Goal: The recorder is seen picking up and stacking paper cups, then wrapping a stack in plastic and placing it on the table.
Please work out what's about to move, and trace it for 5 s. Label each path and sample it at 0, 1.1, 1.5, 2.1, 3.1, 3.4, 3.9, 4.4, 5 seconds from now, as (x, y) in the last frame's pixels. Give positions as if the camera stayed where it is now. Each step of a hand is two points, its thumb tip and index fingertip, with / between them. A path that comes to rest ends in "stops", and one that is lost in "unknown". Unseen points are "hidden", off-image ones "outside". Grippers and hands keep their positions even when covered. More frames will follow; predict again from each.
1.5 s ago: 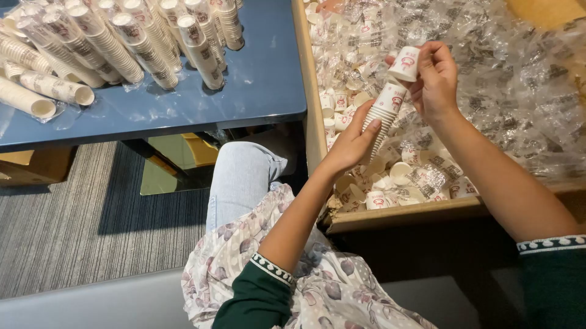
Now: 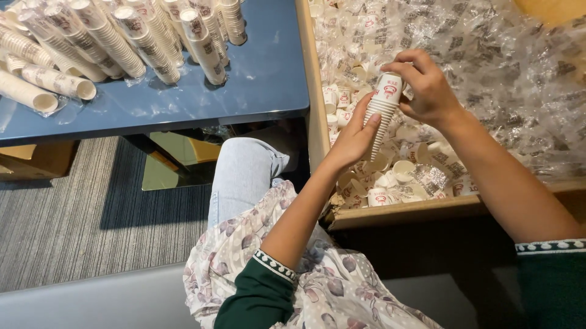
white printed paper cup: hidden hidden hidden hidden hidden (402, 87) (380, 74) (381, 73) hidden
left hand: (378, 114)/(375, 91) (374, 109)/(369, 85) (375, 114)/(370, 90) (374, 116)/(369, 93) (376, 115)/(371, 92) (375, 113)/(370, 90) (372, 109)/(364, 83) (373, 108)/(365, 83) (381, 120)/(379, 95)
right hand: (389, 91)/(387, 64) (356, 169)/(352, 163) (355, 155)/(354, 154) (355, 168)/(349, 164) (365, 156)/(365, 152) (393, 101)/(393, 76) (398, 82)/(406, 44) (361, 155)/(361, 153) (398, 73)/(394, 70)

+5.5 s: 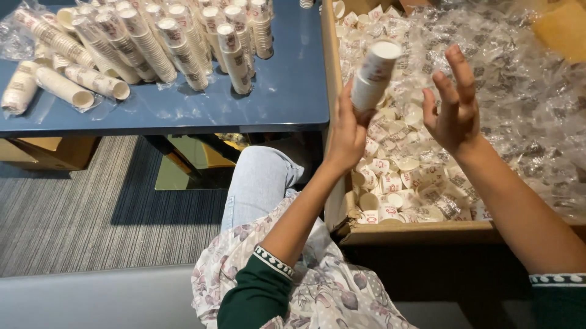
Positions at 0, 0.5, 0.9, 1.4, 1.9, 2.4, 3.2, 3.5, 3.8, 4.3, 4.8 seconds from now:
tall stack of paper cups: (374, 78) (300, 78) stops
clear plastic sleeve: hidden hidden hidden (382, 56) (360, 85) (318, 126) (318, 156) stops
left hand: (359, 115)/(351, 78) (305, 100)/(286, 82) (304, 104)/(286, 83) (308, 104)/(288, 86) (310, 104)/(289, 88) (310, 103)/(291, 88) stops
right hand: (426, 85)/(436, 74) (432, 85)/(448, 59) (417, 102)/(417, 79) (379, 68)/(373, 52) (388, 56)/(387, 55) (356, 89)/(354, 81) (333, 121)/(325, 114) stops

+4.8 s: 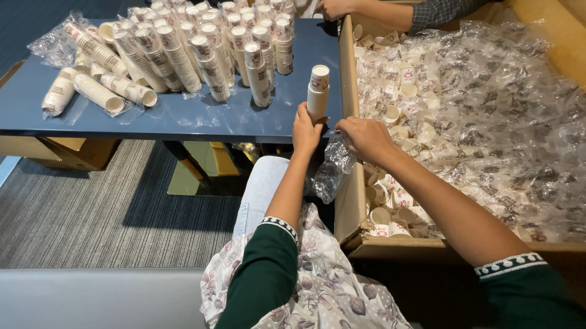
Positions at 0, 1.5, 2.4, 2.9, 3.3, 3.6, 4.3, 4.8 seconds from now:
clear plastic sleeve: (333, 166) (335, 166) (334, 150) (300, 125) (339, 141) (323, 69) (320, 83) (318, 86)
left hand: (327, 117)/(307, 104) (324, 118)/(310, 103) (311, 114)/(334, 107) (319, 116)/(323, 112) (328, 107)/(335, 116) (321, 68)/(319, 72) (310, 98)/(302, 105) (309, 101)/(304, 110)
right hand: (345, 136)/(340, 128) (347, 133)/(340, 127) (339, 110)/(331, 110) (347, 99)/(336, 112) (348, 88)/(342, 94) (345, 47)/(346, 55) (332, 95)/(336, 94) (327, 95)/(329, 106)

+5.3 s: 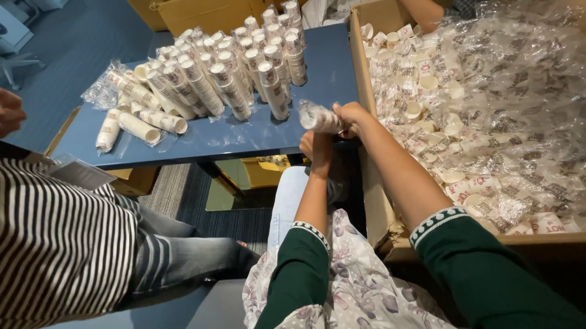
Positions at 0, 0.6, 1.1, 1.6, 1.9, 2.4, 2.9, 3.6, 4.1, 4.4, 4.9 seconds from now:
tall stack of paper cups: (321, 120) (324, 147) (351, 159) (354, 182) (340, 184) (347, 189) (329, 192) (277, 141) (245, 98) (244, 97) (249, 102)
clear plastic sleeve: (320, 119) (324, 147) (351, 159) (354, 182) (340, 185) (347, 189) (329, 192) (277, 142) (245, 98) (244, 97) (249, 102)
left hand: (318, 114)/(315, 120) (324, 115)/(318, 114) (298, 124)/(312, 128) (311, 141)/(331, 150) (292, 146)/(311, 153) (308, 142)/(321, 143) (293, 144)/(312, 145) (303, 136)/(275, 138) (262, 113)/(238, 110) (277, 112)/(240, 112) (428, 224)/(421, 217)
right hand: (328, 109)/(333, 119) (327, 99)/(322, 112) (338, 95)/(336, 108) (326, 110)/(330, 116) (309, 129)/(316, 136) (314, 124)/(323, 143) (309, 130)/(317, 146) (320, 123)/(320, 138) (327, 120)/(328, 123) (359, 92)/(359, 92) (395, 165)/(393, 151)

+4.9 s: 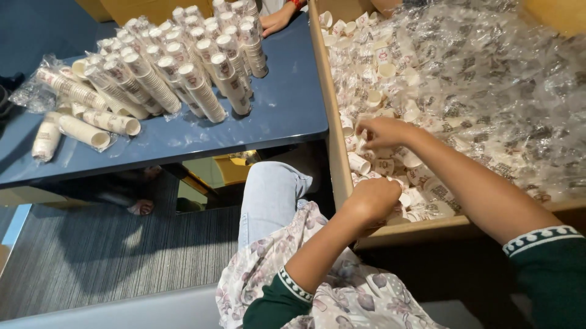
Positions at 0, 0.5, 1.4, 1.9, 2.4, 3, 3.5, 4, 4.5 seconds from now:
short stack of paper cups: hidden hidden (409, 190) (401, 157) (379, 145) (377, 141) (382, 148) (385, 145) (376, 141)
white printed paper cup: (365, 135) (393, 128) hidden hidden hidden hidden hidden hidden hidden
white printed paper cup: hidden hidden (353, 138) (385, 119) (409, 124) (386, 126) hidden hidden hidden
white printed paper cup: hidden hidden hidden hidden (377, 102) (386, 102) (401, 128) (391, 137) hidden
left hand: (396, 203)/(390, 197) (384, 177)/(378, 134) (411, 200)/(396, 185) (406, 167)/(391, 147) (380, 152)/(375, 132) (370, 139)/(375, 130) (379, 140)/(380, 136) (388, 142)/(379, 138) (370, 137)/(380, 138)
right hand: (363, 149)/(359, 135) (400, 142)/(387, 116) (360, 165)/(350, 149) (403, 147)/(407, 147) (398, 101)/(396, 119) (387, 122)/(376, 117) (412, 149)/(435, 151) (411, 162)/(431, 162) (394, 154)/(389, 152)

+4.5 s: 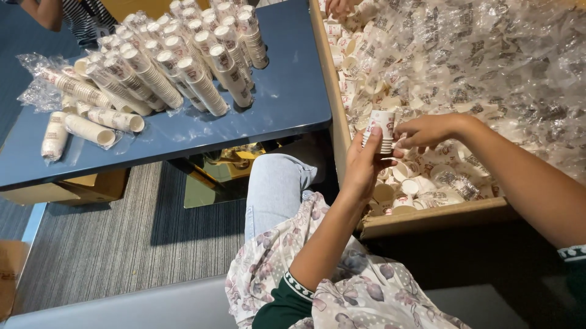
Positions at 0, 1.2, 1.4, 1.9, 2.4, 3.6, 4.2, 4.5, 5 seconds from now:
short stack of paper cups: (380, 132) (374, 133) (373, 135) (374, 135) (378, 138) (380, 132) (385, 138) (386, 143) (382, 136)
white printed paper cup: hidden hidden hidden hidden (404, 128) (382, 120) hidden hidden hidden
white printed paper cup: hidden hidden hidden hidden hidden hidden (410, 115) (392, 126) (385, 125)
left hand: (374, 128)/(384, 129) (368, 130)/(378, 130) (365, 131)/(376, 129) (367, 132)/(376, 132) (372, 136)/(380, 131) (388, 136)/(370, 118) (394, 142)/(375, 125) (397, 146)/(377, 131) (389, 140)/(374, 122)
right hand: (400, 146)/(395, 143) (391, 136)/(389, 132) (389, 136)/(384, 130) (396, 183)/(387, 172) (406, 142)/(396, 126) (372, 177)/(364, 171) (412, 126)/(400, 107) (400, 136)/(378, 117) (379, 149)/(372, 146)

